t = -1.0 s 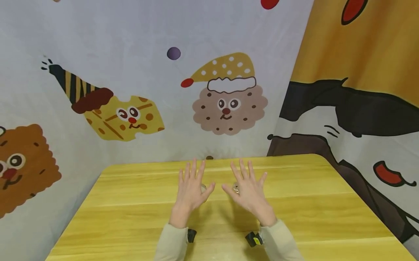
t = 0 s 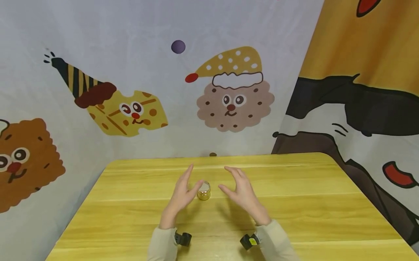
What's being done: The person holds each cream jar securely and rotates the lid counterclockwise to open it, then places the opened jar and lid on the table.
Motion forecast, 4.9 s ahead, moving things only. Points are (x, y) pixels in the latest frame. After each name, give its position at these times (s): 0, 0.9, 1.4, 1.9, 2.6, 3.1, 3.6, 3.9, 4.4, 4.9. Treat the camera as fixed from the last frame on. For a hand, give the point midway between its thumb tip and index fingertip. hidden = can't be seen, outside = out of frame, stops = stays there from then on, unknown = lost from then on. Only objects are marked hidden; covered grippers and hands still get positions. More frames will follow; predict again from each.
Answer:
gold cream jar: (204, 194) (204, 194) (201, 193) (202, 192) (202, 185) (203, 179) (213, 176) (219, 176) stops
gold jar lid with white lining: (204, 187) (204, 187) (203, 186) (203, 186) (203, 180) (206, 172) (216, 168) (222, 167) stops
left hand: (198, 173) (193, 185) (200, 190) (204, 193) (206, 187) (209, 180) (218, 176) (224, 175) stops
right hand: (223, 177) (213, 182) (212, 183) (211, 184) (213, 179) (216, 173) (222, 169) (223, 168) (224, 169) (225, 171)

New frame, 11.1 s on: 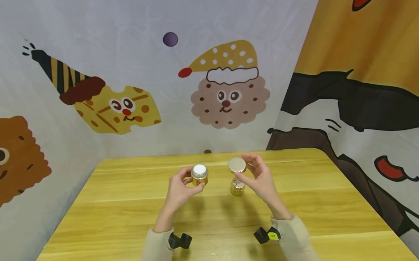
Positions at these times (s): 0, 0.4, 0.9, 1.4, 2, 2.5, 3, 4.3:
gold cream jar: (200, 175) (193, 176) (189, 178) (187, 177) (185, 180) stops
gold jar lid with white lining: (237, 165) (247, 166) (258, 169) (266, 172) (268, 182) (267, 191) (266, 200) (266, 204)
left hand: (202, 177) (196, 179) (191, 181) (190, 181) (187, 182) stops
right hand: (241, 167) (250, 168) (260, 170) (264, 172) (266, 182) (265, 193) (265, 202) (264, 207)

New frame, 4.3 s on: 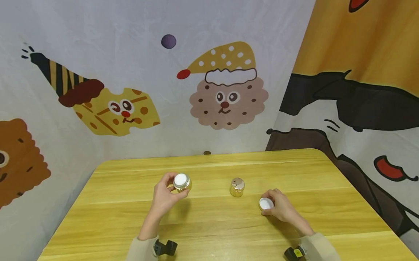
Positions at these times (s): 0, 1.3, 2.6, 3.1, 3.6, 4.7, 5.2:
gold cream jar: (182, 183) (181, 195) (182, 202) stops
left hand: (185, 185) (183, 198) (183, 205) (188, 194) (203, 183) (236, 187) (239, 189)

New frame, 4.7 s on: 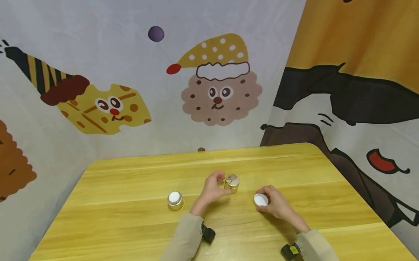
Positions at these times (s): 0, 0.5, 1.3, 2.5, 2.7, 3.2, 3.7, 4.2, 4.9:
gold cream jar: (231, 187) (231, 186) (229, 185) (218, 169) (217, 168) (215, 165) stops
gold jar lid with white lining: (232, 181) (232, 180) (229, 179) (219, 161) (218, 160) (216, 157) stops
left hand: (230, 184) (233, 186) (232, 186) (221, 169) (219, 169) (217, 166) stops
right hand: (259, 202) (258, 203) (259, 204) (258, 203) (258, 203) (258, 203) (254, 200) (248, 180) (234, 164)

